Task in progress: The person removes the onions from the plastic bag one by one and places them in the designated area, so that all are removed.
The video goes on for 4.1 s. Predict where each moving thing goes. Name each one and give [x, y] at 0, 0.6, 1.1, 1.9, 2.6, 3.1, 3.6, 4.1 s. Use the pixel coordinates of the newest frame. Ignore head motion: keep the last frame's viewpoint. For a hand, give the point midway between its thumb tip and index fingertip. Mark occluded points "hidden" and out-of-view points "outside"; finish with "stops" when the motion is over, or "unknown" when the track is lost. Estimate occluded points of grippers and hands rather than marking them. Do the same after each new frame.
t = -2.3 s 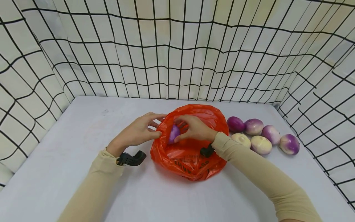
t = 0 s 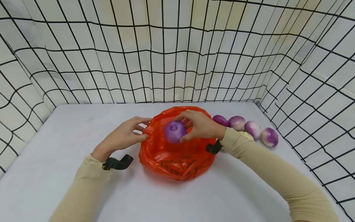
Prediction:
purple onion: [175, 132] [188, 127] [200, 125] [214, 126] [223, 134] [231, 139] [230, 150] [228, 156]
right hand: [171, 131] [185, 127] [196, 124] [211, 125] [221, 133] [228, 138] [227, 149] [225, 154]

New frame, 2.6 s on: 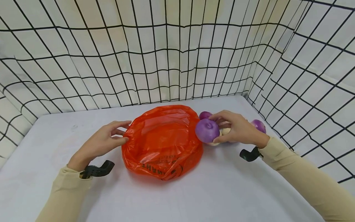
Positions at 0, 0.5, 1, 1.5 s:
purple onion: [207, 131] [215, 136] [215, 147] [214, 153]
right hand: [204, 130] [212, 135] [212, 146] [211, 151]

